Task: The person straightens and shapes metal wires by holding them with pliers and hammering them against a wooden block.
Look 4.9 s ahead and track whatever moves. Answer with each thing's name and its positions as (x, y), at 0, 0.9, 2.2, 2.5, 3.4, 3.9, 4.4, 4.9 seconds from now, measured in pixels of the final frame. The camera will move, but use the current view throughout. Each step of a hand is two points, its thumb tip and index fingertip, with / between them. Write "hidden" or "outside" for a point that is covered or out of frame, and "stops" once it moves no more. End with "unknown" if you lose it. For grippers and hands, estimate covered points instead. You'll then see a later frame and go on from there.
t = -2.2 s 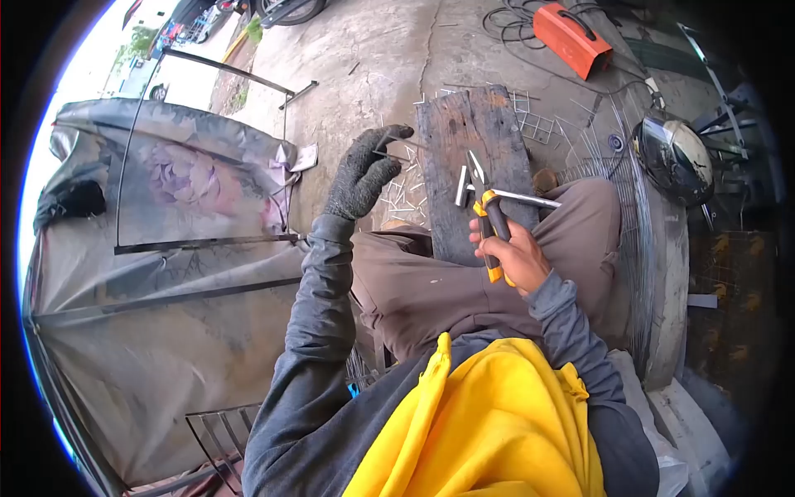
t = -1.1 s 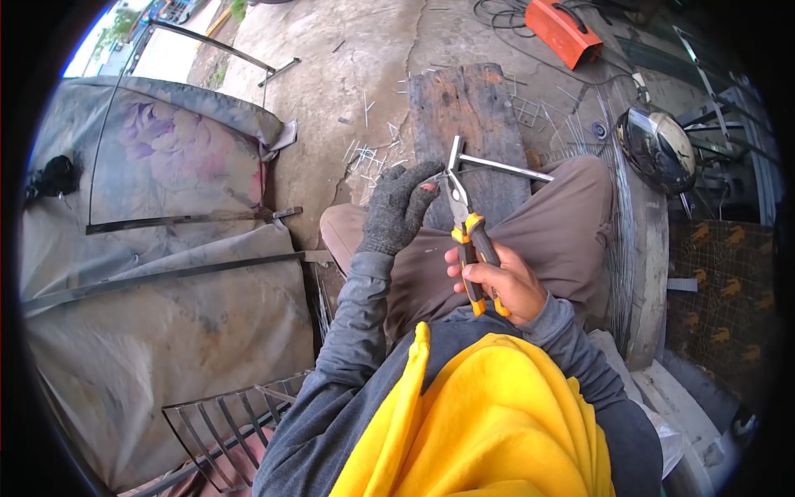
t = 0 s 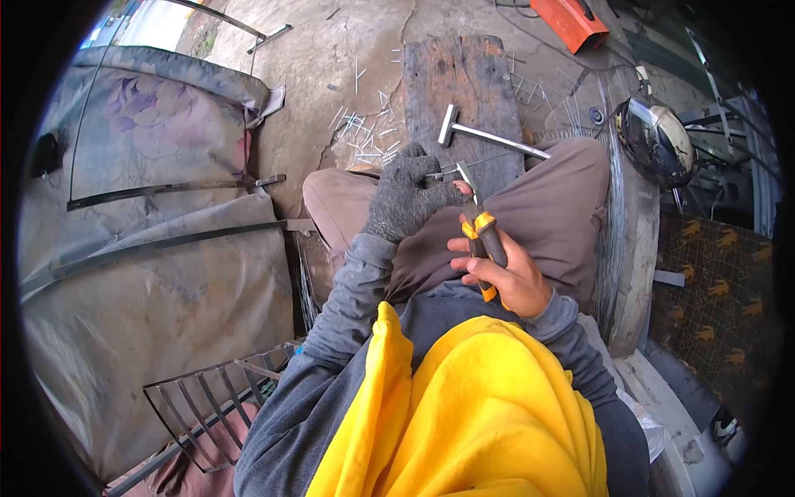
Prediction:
yellow and black pliers: (478, 226) (498, 231) (528, 207) (497, 206) (409, 132) (450, 181) (432, 241) (444, 258)
long thin metal wire: (466, 165) (477, 180) (498, 153) (473, 145) (390, 141) (340, 143) (391, 182) (406, 201)
left hand: (464, 190)/(438, 182) (466, 190)/(457, 190) (475, 160)/(470, 168) (458, 152)/(456, 165) (193, 132)/(212, 113) (325, 161)/(339, 157) (390, 204)/(381, 187) (404, 222)/(395, 201)
right hand: (475, 260)/(466, 225) (485, 255)/(480, 247) (517, 237)/(513, 227) (493, 245)/(482, 230) (430, 154)/(430, 113) (443, 216)/(433, 198) (432, 273)/(420, 258) (442, 287)/(429, 271)

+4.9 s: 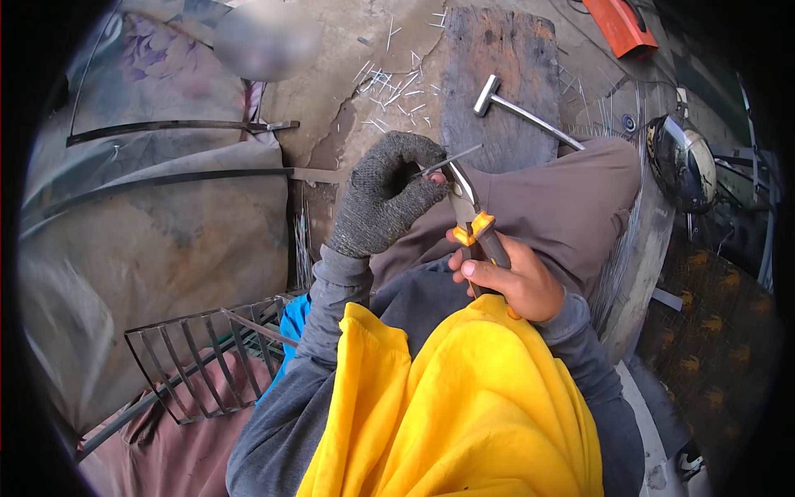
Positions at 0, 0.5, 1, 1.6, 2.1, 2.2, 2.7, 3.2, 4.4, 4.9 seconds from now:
yellow and black pliers: (475, 231) (480, 227) (478, 220) (481, 226) (480, 229) (480, 230) (489, 232) (519, 216) (470, 149) (422, 164)
long thin metal wire: (447, 160) (457, 146) (455, 145) (464, 159) (464, 165) (465, 165) (479, 171) (505, 161) (359, 113) (312, 98)
left hand: (441, 184)/(435, 159) (443, 173)/(440, 157) (445, 169)/(441, 151) (445, 172)/(443, 159) (443, 175)/(440, 162) (438, 176)/(439, 162) (461, 176)/(445, 170) (489, 167)/(467, 166) (368, 122)/(360, 143) (308, 124)/(322, 144)
right hand: (469, 263)/(455, 242) (476, 264)/(460, 237) (475, 258)/(456, 238) (475, 261)/(460, 232) (478, 267)/(460, 231) (476, 270)/(461, 233) (481, 262)/(470, 252) (507, 239)/(506, 229) (466, 188)/(470, 156) (429, 204)/(423, 177)

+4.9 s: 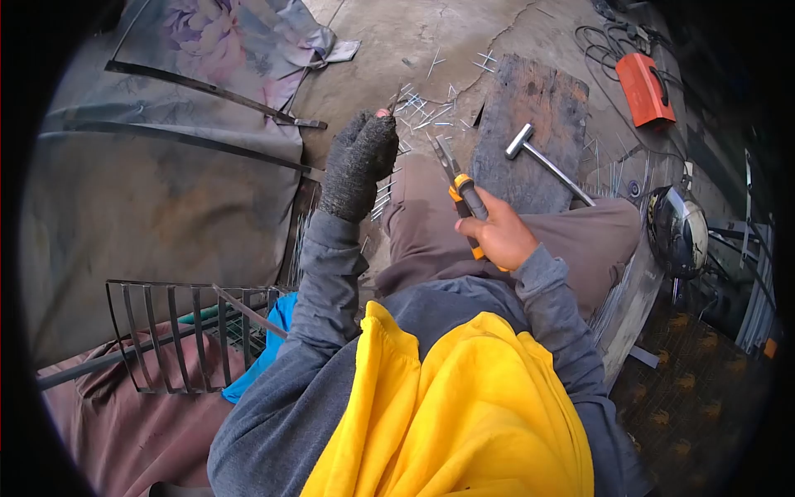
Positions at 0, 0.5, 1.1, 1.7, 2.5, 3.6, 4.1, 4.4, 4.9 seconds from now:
yellow and black pliers: (462, 189) (453, 217) (482, 228) (508, 231) (440, 194) (474, 229) (520, 207) (492, 142) (431, 211)
long thin metal wire: (394, 102) (441, 120) (492, 159) (520, 170) (387, 76) (504, 145) (465, 103) (429, 84) (396, 76)
left hand: (385, 123)/(389, 145) (433, 132)/(430, 155) (466, 199)/(444, 193) (470, 200)/(482, 189) (385, 141)/(388, 146) (442, 186)/(440, 186) (438, 167)/(435, 176) (391, 140)/(414, 164) (354, 122)/(394, 127)
right hand: (462, 226)/(459, 201) (450, 250)/(443, 235) (472, 253)/(462, 241) (494, 255)/(497, 239) (439, 226)/(440, 202) (463, 248)/(455, 243) (519, 231)/(531, 206) (496, 171)/(514, 133) (429, 246)/(423, 225)

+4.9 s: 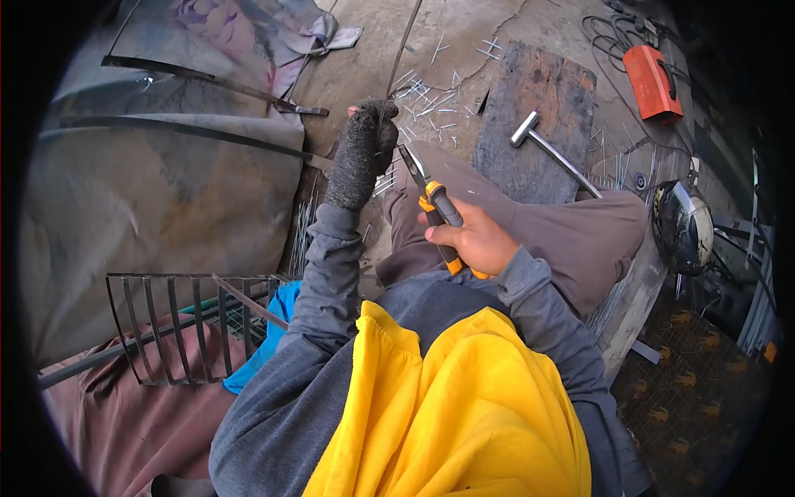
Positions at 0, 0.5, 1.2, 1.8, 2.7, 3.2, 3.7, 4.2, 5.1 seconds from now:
yellow and black pliers: (434, 199) (454, 197) (513, 214) (488, 194) (473, 130) (447, 182) (452, 188) (452, 191) (480, 198)
long thin metal wire: (397, 60) (476, 68) (565, 131) (546, 92) (394, 34) (412, 30) (502, 34) (518, 47) (545, 77)
left hand: (353, 106)/(396, 112) (395, 124)/(402, 121) (471, 162)/(465, 178) (445, 149)/(446, 142) (370, 136)/(376, 125) (373, 114)/(389, 121) (406, 134)/(417, 110) (417, 126)/(420, 123) (451, 133)/(458, 135)
right hand: (431, 235)/(425, 213) (442, 226)/(437, 209) (498, 228)/(493, 221) (487, 227)/(466, 206) (455, 167)/(448, 130) (442, 215)/(436, 191) (446, 221)/(438, 193) (445, 219)/(435, 207) (469, 227)/(463, 211)

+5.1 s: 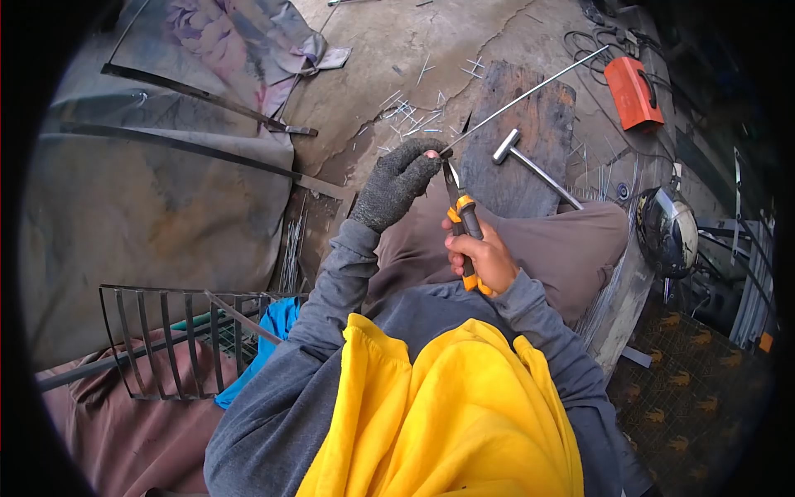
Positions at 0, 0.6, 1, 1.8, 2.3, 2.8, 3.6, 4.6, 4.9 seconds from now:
yellow and black pliers: (462, 214) (463, 213) (451, 215) (418, 210) (438, 205) (461, 209) (464, 228) (460, 221) (452, 224)
long thin metal wire: (522, 97) (516, 84) (491, 63) (380, 57) (469, 64) (501, 76) (582, 135) (547, 109) (546, 106)
left hand: (434, 153)/(441, 154) (438, 162)/(443, 162) (411, 144)/(419, 146) (362, 121)/(382, 119) (397, 146)/(400, 138) (423, 160)/(433, 164) (439, 178)/(437, 194) (437, 181)/(435, 172) (424, 173)/(432, 167)
right hand: (452, 241)/(447, 226) (453, 244)/(450, 228) (441, 240)/(432, 228) (415, 240)/(409, 222) (427, 229)/(418, 211) (451, 229)/(439, 222) (455, 247)/(447, 238) (449, 250)/(442, 230) (449, 255)/(433, 235)

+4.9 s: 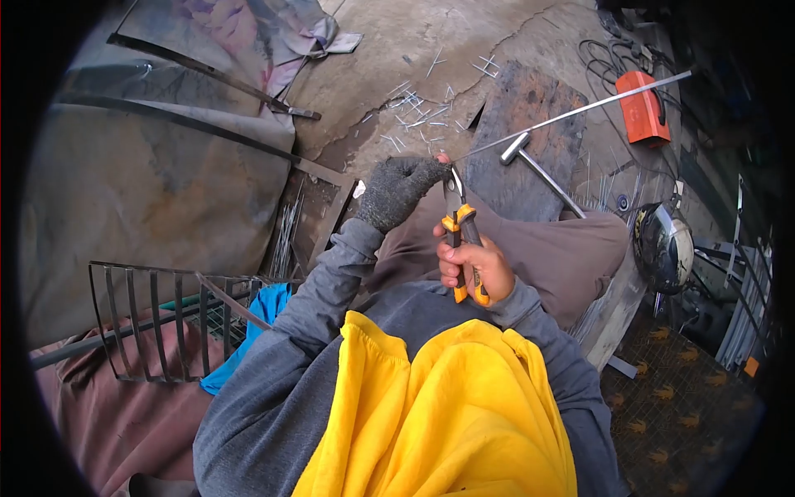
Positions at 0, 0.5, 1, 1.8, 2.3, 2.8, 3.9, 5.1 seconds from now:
yellow and black pliers: (460, 222) (459, 218) (446, 163) (425, 204) (441, 202) (446, 208) (461, 222) (463, 224)
long thin metal wire: (566, 114) (556, 111) (429, 62) (393, 53) (471, 78) (414, 76) (601, 155) (576, 112)
left hand: (435, 168)/(444, 162) (429, 172)/(439, 166) (391, 143)/(399, 148) (379, 126)/(387, 151) (386, 131)/(393, 128) (421, 150)/(419, 151) (448, 167)/(444, 167) (473, 177)/(462, 170)
right hand: (454, 255)/(438, 232) (451, 251)/(435, 233) (450, 201)/(453, 180) (421, 233)/(415, 215) (429, 229)/(419, 202) (434, 234)/(429, 214) (448, 242)/(443, 231) (451, 243)/(455, 230)

